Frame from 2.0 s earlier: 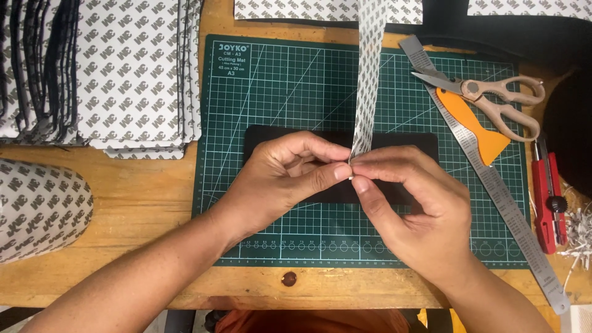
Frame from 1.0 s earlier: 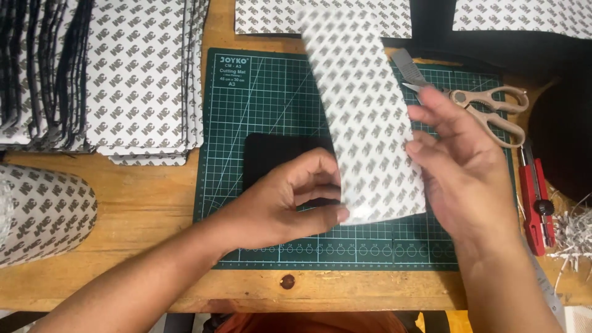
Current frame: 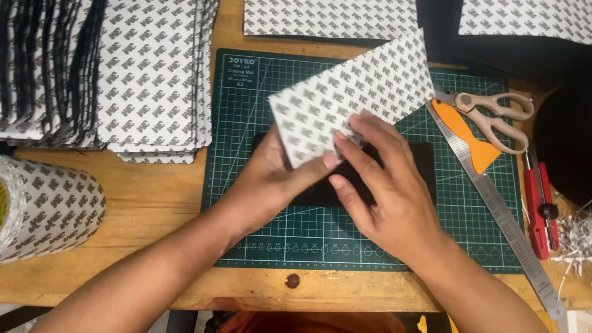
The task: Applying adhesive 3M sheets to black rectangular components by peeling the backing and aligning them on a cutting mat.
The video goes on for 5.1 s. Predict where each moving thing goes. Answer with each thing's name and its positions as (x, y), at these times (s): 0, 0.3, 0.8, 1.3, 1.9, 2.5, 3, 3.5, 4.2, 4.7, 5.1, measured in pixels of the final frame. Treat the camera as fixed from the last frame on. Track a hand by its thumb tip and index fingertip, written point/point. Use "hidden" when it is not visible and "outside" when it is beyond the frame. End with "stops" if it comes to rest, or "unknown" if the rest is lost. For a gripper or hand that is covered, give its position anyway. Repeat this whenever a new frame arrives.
3M adhesive sheet: (356, 97) (372, 101) (388, 95) (385, 103) (382, 105) stops
left hand: (336, 162)/(331, 117) (329, 158)/(332, 131) (337, 171)/(352, 135) (340, 174)/(343, 155) (340, 175)/(344, 164) (342, 175)/(346, 171) (340, 176)/(344, 172) (341, 179)/(346, 177) (343, 183)/(348, 182) (343, 182)/(342, 183) (341, 177)/(346, 177)
right hand: (332, 179)/(339, 137) (346, 172)/(353, 136) (350, 171)/(360, 148) (362, 170)/(363, 159) (357, 176)/(359, 163) (351, 180)/(355, 170) (351, 184)/(354, 172) (350, 185)/(352, 176) (352, 183)/(352, 175) (352, 185)/(347, 178) (354, 185)/(353, 170)

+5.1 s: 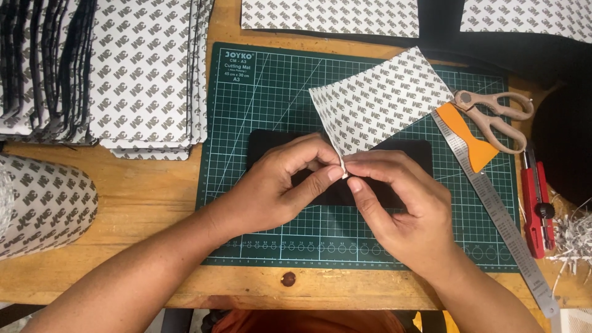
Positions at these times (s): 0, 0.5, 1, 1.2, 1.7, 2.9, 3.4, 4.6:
3M adhesive sheet: (379, 102) (381, 100) (378, 102) (379, 102) (379, 101) (384, 89) stops
left hand: (338, 175)/(343, 175) (338, 177)/(348, 172) (340, 180)/(343, 176) (341, 177)/(346, 175) (341, 175)/(349, 176) (338, 169)/(337, 172) (335, 164)/(333, 168) (336, 164)/(332, 170)
right hand: (352, 183)/(350, 168) (353, 177)/(353, 166) (349, 182)/(349, 171) (354, 179)/(352, 169) (349, 182)/(351, 171) (352, 180)/(350, 166) (352, 174)/(345, 155) (340, 187)/(340, 152)

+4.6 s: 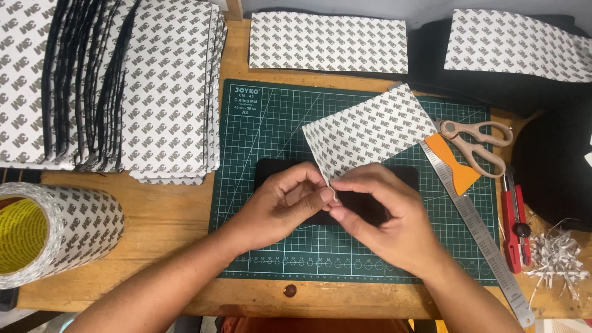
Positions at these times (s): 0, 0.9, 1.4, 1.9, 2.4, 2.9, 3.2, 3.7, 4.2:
3M adhesive sheet: (368, 131) (386, 126) (388, 123) (397, 122) (397, 120) (392, 122) (389, 121) (390, 122) (386, 125)
left hand: (330, 196)/(327, 200) (321, 189)/(312, 189) (322, 193)/(319, 184) (325, 197)/(331, 174) (322, 192)/(330, 177) (322, 191)/(329, 174) stops
right hand: (333, 215)/(332, 187) (328, 184)/(324, 148) (325, 180)/(321, 159) (340, 178)/(338, 179) (338, 181)/(337, 180) (339, 181)/(333, 179) (338, 181)/(333, 178) (334, 188)/(337, 173) (337, 185)/(335, 175)

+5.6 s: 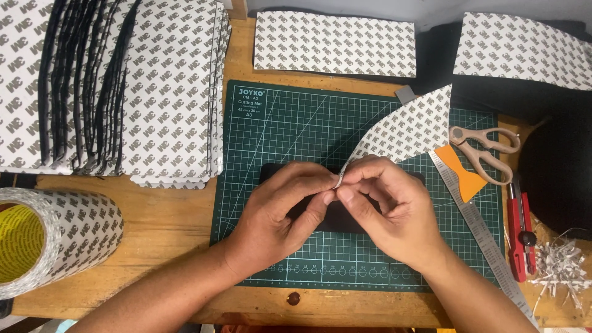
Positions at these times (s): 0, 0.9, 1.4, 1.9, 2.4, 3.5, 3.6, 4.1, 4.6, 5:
left hand: (331, 198)/(337, 184) (328, 197)/(336, 181) (328, 195)/(335, 179) (327, 191)/(327, 189) (323, 187)/(326, 186) (326, 189)/(329, 189) (326, 188)/(329, 190) (330, 194)/(332, 187) (327, 189)/(333, 184) (331, 193)/(330, 188)
right hand: (345, 194)/(344, 183) (345, 190)/(343, 181) (341, 194)/(346, 175) (331, 199)/(343, 186) (333, 197)/(342, 184) stops

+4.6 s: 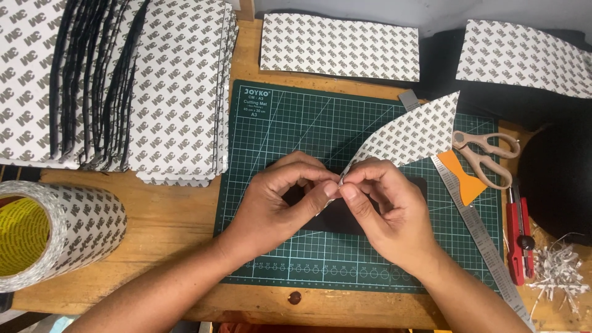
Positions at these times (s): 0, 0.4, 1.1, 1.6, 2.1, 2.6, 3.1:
left hand: (333, 189)/(339, 184) (337, 193)/(336, 188) (335, 193)/(338, 185) (335, 192)/(335, 188) (326, 182)/(326, 188) (321, 182)/(325, 186) (322, 179)/(324, 183)

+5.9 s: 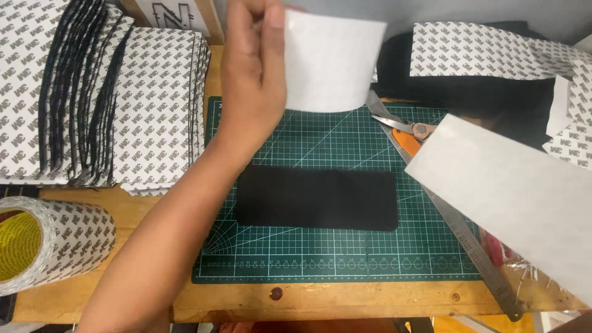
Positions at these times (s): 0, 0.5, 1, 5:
3M adhesive sheet: hidden hidden (508, 245) (489, 114)
3M backing paper: (331, 63) (450, 100) (525, 123) (456, 218)

